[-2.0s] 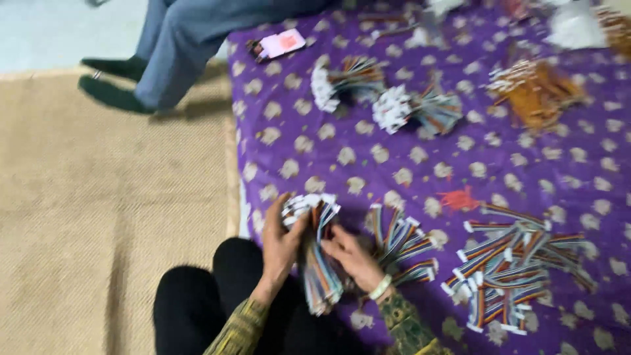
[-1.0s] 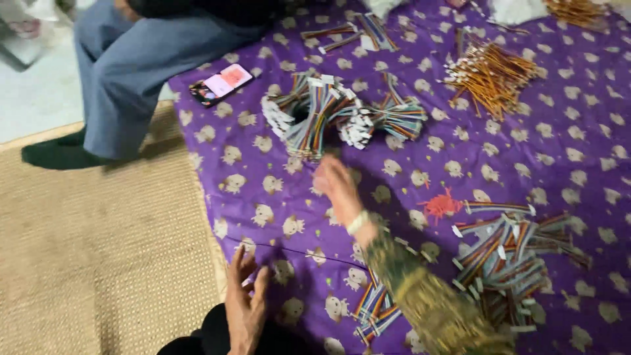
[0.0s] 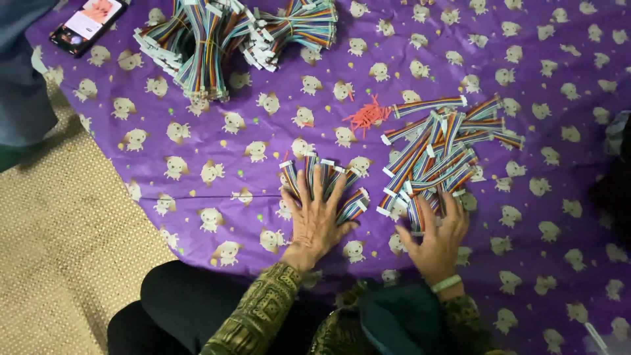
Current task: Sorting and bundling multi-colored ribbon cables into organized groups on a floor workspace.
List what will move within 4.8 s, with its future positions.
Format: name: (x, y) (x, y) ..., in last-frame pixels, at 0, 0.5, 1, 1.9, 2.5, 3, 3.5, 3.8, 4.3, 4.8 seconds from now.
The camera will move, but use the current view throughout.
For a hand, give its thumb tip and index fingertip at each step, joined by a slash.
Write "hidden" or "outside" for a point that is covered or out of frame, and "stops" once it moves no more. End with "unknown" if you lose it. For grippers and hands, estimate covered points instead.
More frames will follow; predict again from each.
small bunch of loose ribbon cables: (323, 191) (277, 175) (242, 187) (238, 162) (231, 173) (225, 170) stops
rainbow ribbon cable with white connectors: hidden hidden hidden hidden hidden hidden hidden (395, 149) (369, 178) (369, 178)
left hand: (356, 225)/(345, 174) (280, 187)/(293, 174) (256, 153)/(244, 148) (224, 184)/(223, 172) (312, 152)/(307, 150) (327, 140)/(321, 130) (313, 148)/(312, 154) (299, 162)/(300, 168) (293, 183)/(295, 187) (257, 194)/(261, 192)
right hand: (395, 223)/(419, 196) (405, 212)/(406, 185) (409, 200)/(410, 176) (415, 195)/(423, 180) (401, 169)/(395, 162) (400, 166)/(401, 157) (392, 155)/(394, 159) (398, 183)/(399, 175) (385, 218)/(392, 203) (418, 214)/(422, 195)

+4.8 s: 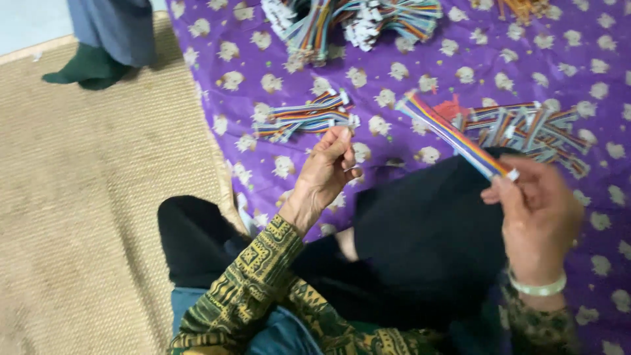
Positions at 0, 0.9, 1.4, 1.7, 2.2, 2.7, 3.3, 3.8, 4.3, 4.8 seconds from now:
rainbow ribbon cable with white connectors: (456, 138) (341, 182) (316, 169) (328, 172) (339, 173) (335, 175) (335, 175) (342, 174) (351, 175) (352, 175)
rainbow ribbon cable with white connectors: hidden hidden hidden hidden hidden hidden (310, 108) (339, 162) (341, 176) (334, 180)
left hand: (345, 134)/(347, 133) (356, 185)/(357, 148) (369, 170)/(371, 133) (374, 178)/(366, 157) (366, 167)/(352, 148) (321, 112)/(319, 103) (328, 94)/(327, 109) (354, 162)/(354, 161) (363, 172)/(365, 171) (370, 171)/(367, 173)
right hand: (497, 179)/(507, 161) (368, 166)/(372, 157) (373, 156)/(377, 159) (373, 161)/(376, 156) (375, 162)/(375, 159) (378, 162)/(375, 160) (382, 161)/(379, 158) (376, 160)/(375, 158) (371, 165)/(369, 159) (378, 164)/(376, 164)

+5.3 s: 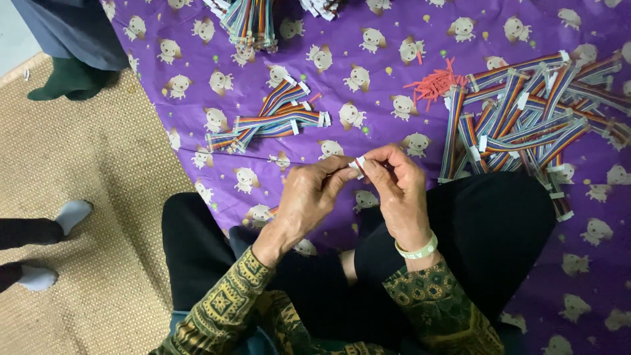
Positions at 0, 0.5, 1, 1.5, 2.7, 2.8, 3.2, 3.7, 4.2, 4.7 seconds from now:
rainbow ribbon cable with white connectors: (333, 177) (337, 178) (336, 182) (339, 175) (345, 179) (347, 183) (348, 215) (357, 231) (317, 167) hidden
rainbow ribbon cable with white connectors: (315, 187) (322, 183) (322, 183) (328, 176) (327, 174) (327, 180) (312, 230) (296, 272) (238, 201) (253, 199)
small red plastic strip: (315, 98) (315, 98) (315, 98) (315, 98) (315, 98) (315, 98) (315, 98) (315, 98) (315, 98) (327, 107)
left hand: (354, 173)/(355, 173) (362, 177)/(352, 184) (367, 180)/(358, 185) (369, 173)/(359, 188) (361, 176)/(355, 187) (358, 182)/(356, 194) (366, 213)/(366, 226) (377, 247)/(361, 259) (312, 177)/(301, 177) (315, 94)/(308, 93)
right hand: (366, 162)/(360, 164) (370, 164)/(366, 172) (370, 164)/(370, 173) (374, 161)/(373, 171) (368, 162)/(370, 172) (373, 165)/(374, 174) (378, 202)/(380, 225) (390, 222)/(385, 246) (333, 161)/(343, 167) (491, 149)/(488, 149)

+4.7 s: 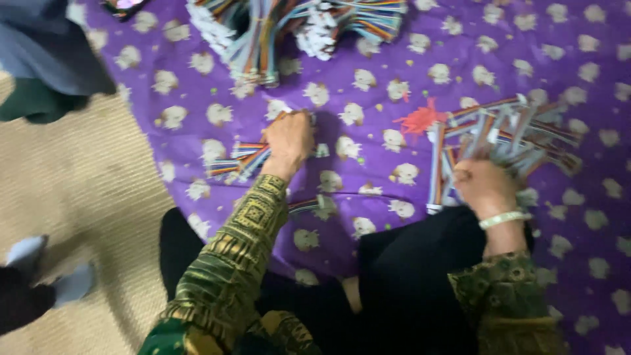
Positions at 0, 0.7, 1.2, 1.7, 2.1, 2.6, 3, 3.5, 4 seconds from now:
rainbow ribbon cable with white connectors: (478, 146) (461, 138) (390, 231) (397, 246) (389, 243) (323, 206) (304, 210) (302, 204) (330, 212)
rainbow ribbon cable with white connectors: hidden (320, 196) (329, 236) (328, 254) (355, 243) (328, 232) (318, 224) (320, 220) (313, 225)
small red plastic strip: (323, 148) (349, 166) (362, 212) (378, 235) hidden hidden hidden hidden hidden
left hand: (303, 130)/(296, 130) (356, 172)/(353, 163) (360, 192)/(357, 193) (376, 243)/(367, 198) (397, 250)/(406, 217) (370, 235)/(381, 204) (364, 230)/(370, 195) (366, 230)/(368, 174) (349, 221)/(357, 201)
right hand: (463, 183)/(460, 183) (457, 177)/(460, 182) (417, 226)/(414, 224) (440, 245)/(444, 235) (409, 252)/(414, 239) (386, 224)/(391, 207) (371, 209)/(380, 192) (367, 202)/(374, 195) (363, 212)/(371, 195)

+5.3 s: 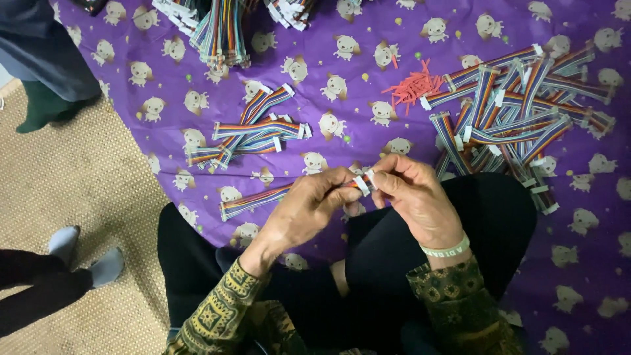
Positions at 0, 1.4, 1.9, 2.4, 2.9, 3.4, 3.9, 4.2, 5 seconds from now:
rainbow ribbon cable with white connectors: hidden (456, 113) (374, 141) (362, 138) (494, 54) (498, 57) (413, 96) (384, 147) (350, 162)
rainbow ribbon cable with white connectors: hidden hidden (296, 124) (289, 152) (361, 116) (398, 113) (351, 162) (332, 171) (342, 169)
small red plastic strip: hidden hidden hidden hidden hidden hidden (386, 130) (374, 141) hidden
left hand: (360, 191)/(356, 206) (281, 127)/(283, 103) (334, 125)/(317, 115) (310, 115)/(305, 135) (389, 114)/(381, 108) (410, 117)/(402, 110) (384, 143)/(377, 129) (370, 156)/(367, 137) (378, 172)/(376, 154)
right hand: (373, 175)/(370, 178) (458, 122)/(467, 123) (378, 142)/(374, 137) (414, 140)/(408, 135) (522, 112)/(527, 112) (522, 104)/(526, 104) (455, 118)/(457, 114) (401, 150)/(402, 142) (395, 154)/(400, 147)

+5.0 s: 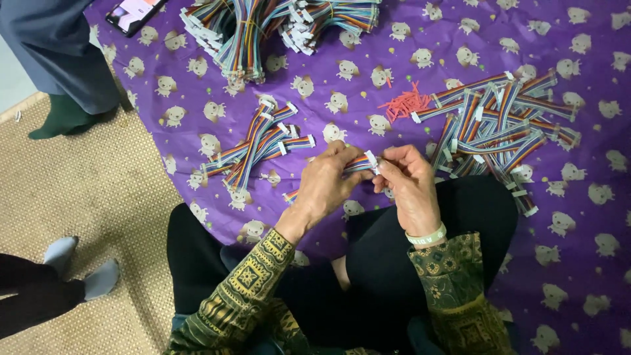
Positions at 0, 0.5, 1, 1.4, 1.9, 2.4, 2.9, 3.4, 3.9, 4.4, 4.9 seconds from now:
rainbow ribbon cable with white connectors: (340, 170) (332, 175) (351, 172) (353, 173) (360, 175) (358, 179) (357, 181) (375, 168) hidden hidden hidden
rainbow ribbon cable with white connectors: (333, 176) (345, 172) (338, 179) (333, 184) (344, 183) (341, 187) (335, 191) (311, 194) (222, 160) hidden hidden
rainbow ribbon cable with white connectors: hidden hidden hidden hidden hidden hidden hidden hidden hidden (450, 154) (502, 141)
rainbow ribbon cable with white connectors: hidden hidden hidden hidden hidden hidden hidden hidden hidden (246, 152) (363, 157)
left hand: (365, 179)/(363, 163) (377, 180)/(371, 153) (364, 172)/(371, 165) (368, 176)/(363, 184) (379, 178)/(365, 187) (376, 182)/(367, 192) (376, 182)/(373, 188) (360, 179)/(350, 182) (269, 127)/(265, 131) (283, 151)/(263, 132) (390, 154)/(391, 143)
right hand: (379, 163)/(384, 157) (379, 162)/(382, 156) (372, 165)/(376, 159) (377, 167)/(374, 166) (383, 167)/(382, 167) (381, 173)/(382, 175) (380, 167)/(379, 167) (390, 161)/(393, 162) (476, 145)/(476, 144) (448, 163)/(448, 147) (489, 131)/(499, 133)

